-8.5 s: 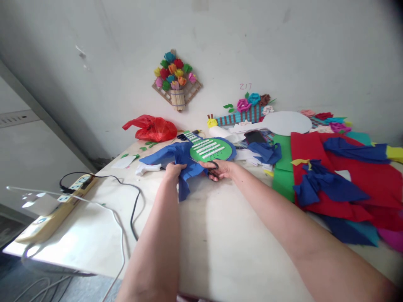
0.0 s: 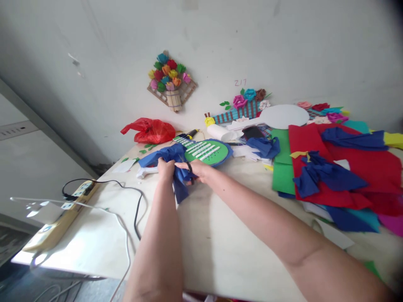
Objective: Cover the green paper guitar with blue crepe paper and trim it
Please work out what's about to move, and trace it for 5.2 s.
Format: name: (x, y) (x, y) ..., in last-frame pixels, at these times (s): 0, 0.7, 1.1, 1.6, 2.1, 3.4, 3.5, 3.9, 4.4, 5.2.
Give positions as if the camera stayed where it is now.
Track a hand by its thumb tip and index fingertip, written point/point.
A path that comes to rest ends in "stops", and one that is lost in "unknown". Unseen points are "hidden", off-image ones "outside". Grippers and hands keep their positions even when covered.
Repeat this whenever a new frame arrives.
black-handled scissors: (187, 172) (224, 145) (221, 153) (227, 147) (228, 140) (230, 157) (230, 157) (230, 157) (229, 157) (226, 159)
large blue crepe paper sheet: (172, 164) (178, 170) stops
left hand: (175, 162)/(169, 157) (191, 151)/(190, 155) (224, 165)/(219, 180) (214, 175)/(222, 165) (211, 162)/(211, 164) (211, 161)/(210, 163) (210, 160)/(210, 163) stops
right hand: (174, 160)/(181, 169) (218, 151)/(225, 151) (217, 164)/(221, 161) (217, 152)/(222, 152) (221, 146)/(225, 142) (239, 160)/(234, 155) (240, 160)/(233, 155) (239, 160)/(233, 156) (237, 160)/(232, 158) (232, 163)/(228, 159)

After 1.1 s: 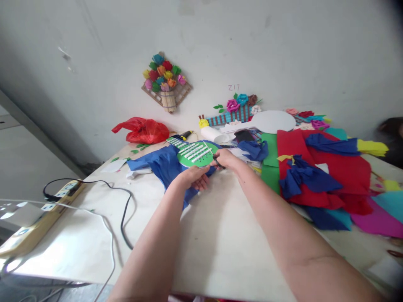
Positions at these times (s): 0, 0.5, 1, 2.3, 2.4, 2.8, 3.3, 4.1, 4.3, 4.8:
black-handled scissors: (213, 155) (218, 149) (219, 142) (221, 159) (221, 159) (221, 159) (221, 159) (218, 161) (218, 161) (214, 163)
left hand: (215, 167)/(210, 181) (205, 176)/(213, 166) (203, 163)/(203, 165) (202, 162)/(202, 164) stops
right hand: (208, 166)/(213, 163) (208, 154)/(214, 154) (213, 148)/(217, 144) (230, 163)/(225, 157) (231, 162)/(225, 157) (230, 163)/(224, 159) (228, 163)/(223, 160) (223, 165)/(219, 161) (222, 165)/(219, 161) (218, 167)/(215, 161)

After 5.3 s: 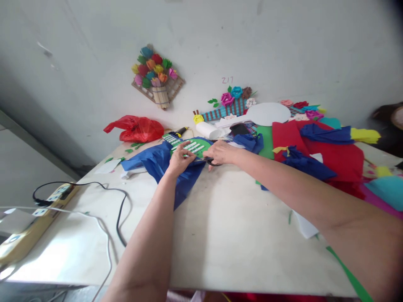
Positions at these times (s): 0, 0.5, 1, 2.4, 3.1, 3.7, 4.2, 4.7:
black-handled scissors: (205, 160) (200, 160) (199, 160) (220, 144) (216, 147) (232, 134) (239, 131) (228, 131)
green paper guitar: (191, 147) (190, 147) (190, 147) (190, 149) (190, 149) (199, 143) (206, 143) (205, 143)
large blue crepe paper sheet: (164, 166) (163, 166) (163, 166) (164, 167) (165, 167) (173, 172) (178, 173) (178, 173)
left hand: (195, 156)/(194, 157) (193, 156)/(191, 158) (192, 154)/(191, 156) (184, 150)/(184, 148) (189, 154)/(190, 151) (179, 161)/(177, 151) (197, 166)/(189, 161) (198, 167)/(188, 161)
right hand: (209, 166)/(208, 158) (203, 167)/(203, 158) (203, 169)/(201, 159) (213, 148)/(215, 149) (208, 154)/(212, 148) (224, 140)/(231, 133) (232, 140)/(235, 137) (224, 138)/(229, 133)

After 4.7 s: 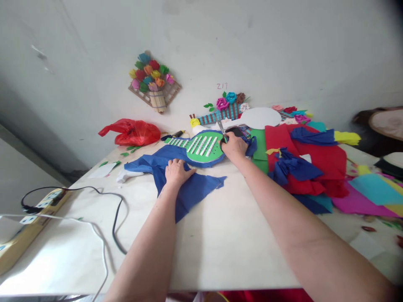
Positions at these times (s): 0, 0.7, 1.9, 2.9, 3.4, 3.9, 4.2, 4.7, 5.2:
black-handled scissors: (224, 134) (207, 152) (197, 169) (191, 167) (188, 165) (187, 165) (183, 166) (182, 164) (185, 163)
left hand: (195, 169)/(186, 164) (191, 168)/(182, 164) (182, 166)/(182, 167) (181, 164)/(181, 166) (181, 163)/(181, 165) (180, 163)/(181, 165) (179, 162)/(179, 165) stops
right hand: (221, 141)/(225, 136) (202, 163)/(207, 160) (187, 165)/(196, 173) (182, 159)/(190, 170) (183, 151)/(187, 167) (180, 153)/(185, 166) (176, 156)/(181, 168) (181, 150)/(181, 164) (185, 149)/(182, 165)

